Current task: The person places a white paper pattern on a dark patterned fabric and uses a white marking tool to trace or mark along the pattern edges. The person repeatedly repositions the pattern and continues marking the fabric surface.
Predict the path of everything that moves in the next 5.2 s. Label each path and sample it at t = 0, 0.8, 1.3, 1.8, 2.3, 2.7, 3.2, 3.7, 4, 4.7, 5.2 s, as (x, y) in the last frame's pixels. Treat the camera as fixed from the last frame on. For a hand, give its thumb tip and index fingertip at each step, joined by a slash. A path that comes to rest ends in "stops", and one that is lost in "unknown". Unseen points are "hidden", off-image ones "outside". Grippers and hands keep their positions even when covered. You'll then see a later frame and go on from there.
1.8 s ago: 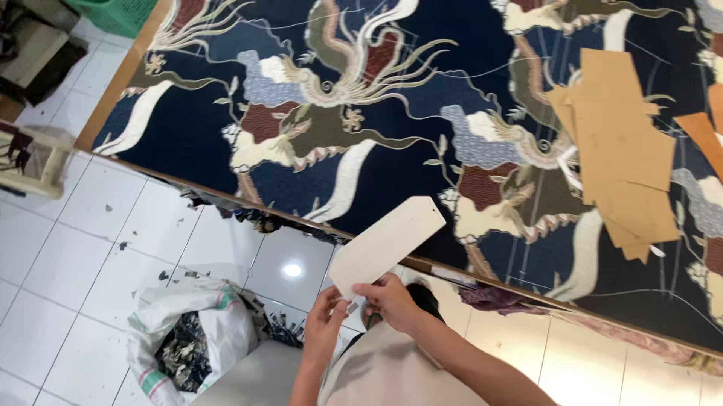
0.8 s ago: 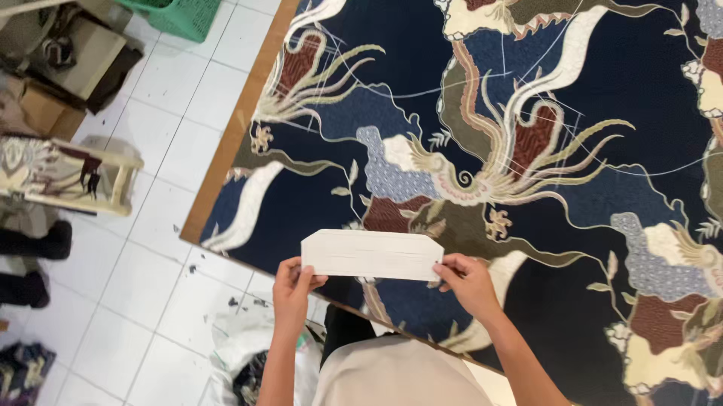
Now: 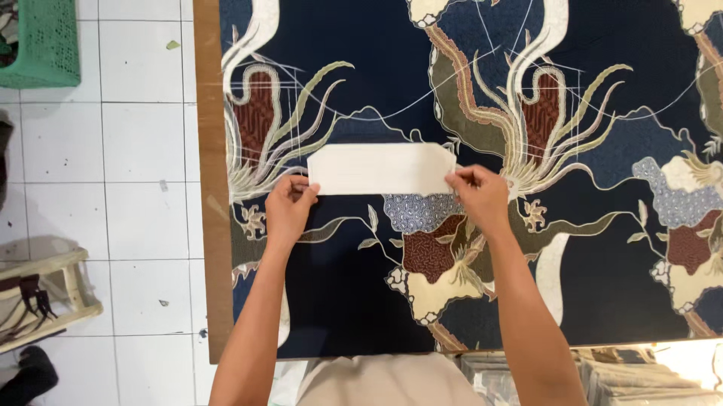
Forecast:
white paper pattern: (382, 169) (371, 140) (372, 140) (372, 139) (370, 140) stops
left hand: (314, 184)/(309, 183) (316, 153)/(306, 155) (317, 152)/(308, 155) (317, 150)/(307, 152) (315, 153)/(306, 154) (315, 154)/(304, 155) (381, 165)/(376, 143) (384, 171)/(378, 146) (381, 172)/(377, 147) (378, 171)/(377, 150) (375, 171)/(376, 151)
right hand: (449, 176)/(451, 176) (429, 150)/(438, 155) (430, 149)/(438, 156) (429, 149)/(438, 156) (427, 150)/(437, 157) stops

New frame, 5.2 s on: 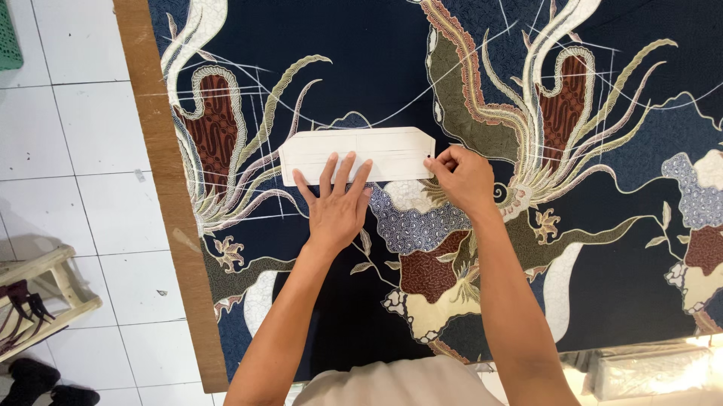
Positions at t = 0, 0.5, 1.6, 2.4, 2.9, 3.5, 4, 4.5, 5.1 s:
left hand: (369, 191)/(369, 165) (334, 183)/(339, 162) (358, 205)/(353, 174) (356, 204)/(352, 174) (356, 203)/(352, 174) stops

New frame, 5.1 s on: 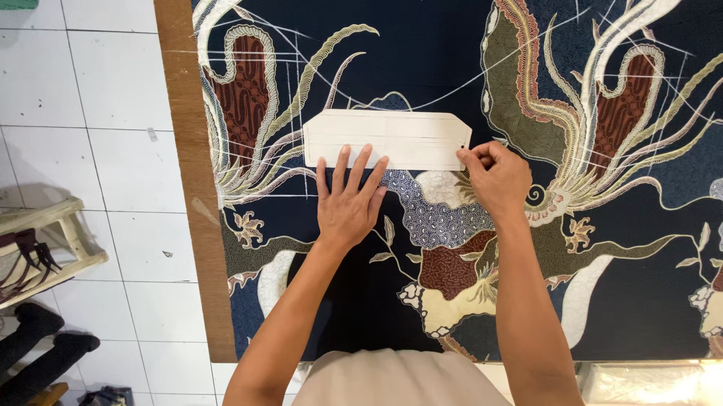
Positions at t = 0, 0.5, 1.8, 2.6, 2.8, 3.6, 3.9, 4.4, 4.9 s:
white paper pattern: (386, 140) (387, 140) (393, 143) (385, 145) (385, 145) (390, 143) (396, 144) (395, 145) (408, 143)
white tailor's chalk: hidden hidden hidden hidden hidden hidden hidden (345, 106) (369, 189)
left hand: (386, 189)/(387, 159) (385, 188)/(386, 160) (392, 184)/(389, 159) (414, 187)/(412, 151) (413, 189)/(412, 151) (417, 189)/(409, 163) (424, 193)/(416, 162) (424, 193)/(417, 161) (438, 190)/(429, 158)
right hand: (461, 153)/(471, 159) (462, 153)/(471, 158) (473, 153)/(482, 163) (437, 152)/(439, 137) (420, 146)/(422, 137) (340, 116)/(330, 108) (338, 115)/(331, 110) (345, 110)/(343, 104) (397, 116)/(398, 114)

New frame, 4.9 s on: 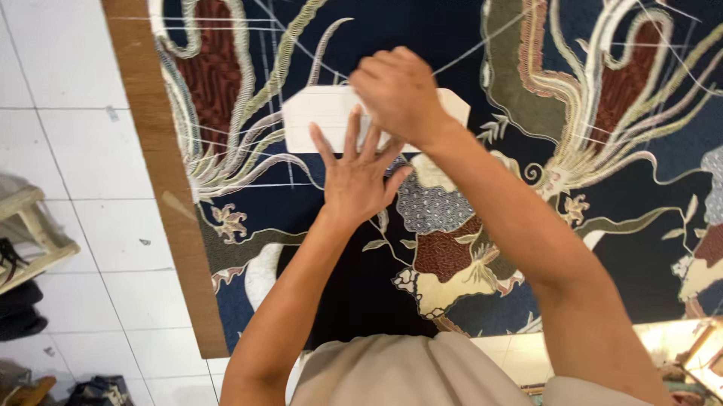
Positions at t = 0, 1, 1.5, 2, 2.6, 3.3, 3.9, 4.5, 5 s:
white paper pattern: (376, 120) (368, 119) (370, 114) (375, 107) (380, 93) (392, 90) (393, 91) (391, 90) (387, 93)
white tailor's chalk: (337, 174) (390, 309) (392, 293) (400, 281) (403, 271) (404, 270) (402, 263) stops
left hand: (411, 169)/(400, 134) (427, 157)/(426, 125) (430, 155)/(429, 118) (440, 157)/(441, 115) (446, 149)/(456, 105) (456, 148)/(472, 105) (459, 151)/(475, 106) (459, 150)/(475, 104) (455, 149)/(470, 106)
right hand: (362, 90)/(363, 89) (390, 313)/(392, 309) (393, 297)/(393, 292) (399, 289)/(399, 282) (401, 278)/(400, 271) (401, 276)/(400, 268) (401, 270)/(399, 261) stops

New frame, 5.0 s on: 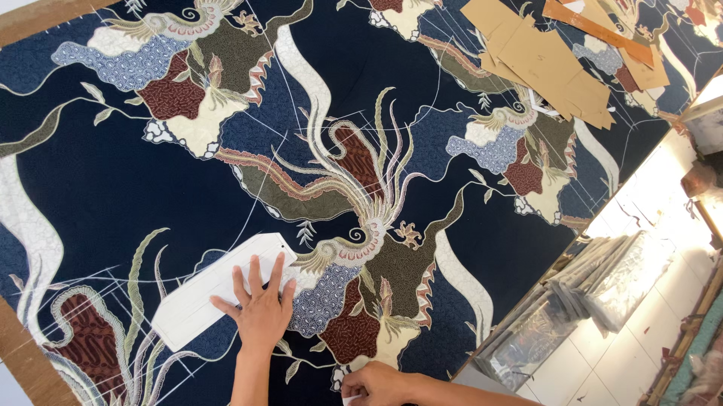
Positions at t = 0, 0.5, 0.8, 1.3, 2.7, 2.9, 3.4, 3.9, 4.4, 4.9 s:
white paper pattern: (224, 291) (224, 290) (227, 289) (224, 293) (225, 296) (225, 304) (225, 311) (226, 313) (228, 309) (231, 309)
white tailor's chalk: (352, 399) outside (351, 405) (321, 309) (311, 314) (311, 321) (240, 276) (250, 264) (261, 254) (288, 251)
left hand: (294, 286)/(282, 260) (293, 286)/(283, 260) (293, 284)/(284, 259) (291, 287)/(281, 263) (290, 290)/(279, 266) (289, 296)/(278, 274) (291, 304)/(278, 287) (294, 302)/(283, 285) (296, 299)/(280, 276) (296, 300)/(283, 277)
right hand: (354, 405)/(350, 398) outside/(349, 405) outside (312, 315)/(313, 313) (311, 317)/(308, 313) (308, 327)/(307, 322) (241, 276)/(237, 271) (237, 278)/(226, 275) (260, 254)/(259, 252) (288, 256)/(286, 247)

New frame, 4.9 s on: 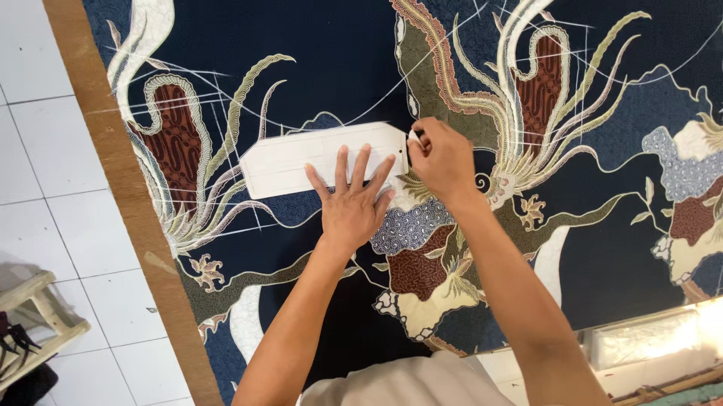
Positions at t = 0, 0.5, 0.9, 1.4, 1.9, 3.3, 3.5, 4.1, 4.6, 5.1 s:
white paper pattern: (323, 160) (321, 160) (321, 160) (320, 169) (325, 157) (343, 170) (347, 170) (358, 255) (352, 264) (352, 264)
white tailor's chalk: (416, 136) (408, 168) (369, 196) hidden hidden (392, 196) (439, 162) (447, 245) stops
left hand: (390, 192)/(391, 159) (387, 186)/(389, 156) (305, 182)/(318, 166) (294, 197)/(316, 175) (300, 186)/(323, 166) (310, 184)/(329, 165) (318, 194)/(301, 178) (296, 278)/(279, 277) (282, 279)/(280, 282) (281, 280)/(280, 282)
right hand: (413, 142)/(416, 130) (406, 168)/(408, 158) (379, 198)/(370, 189) (314, 213)/(307, 204) (456, 182)/(442, 166) (364, 180)/(361, 172) (442, 165)/(437, 154) (421, 249)/(436, 251) (419, 250)/(425, 254) (418, 249)/(424, 254)

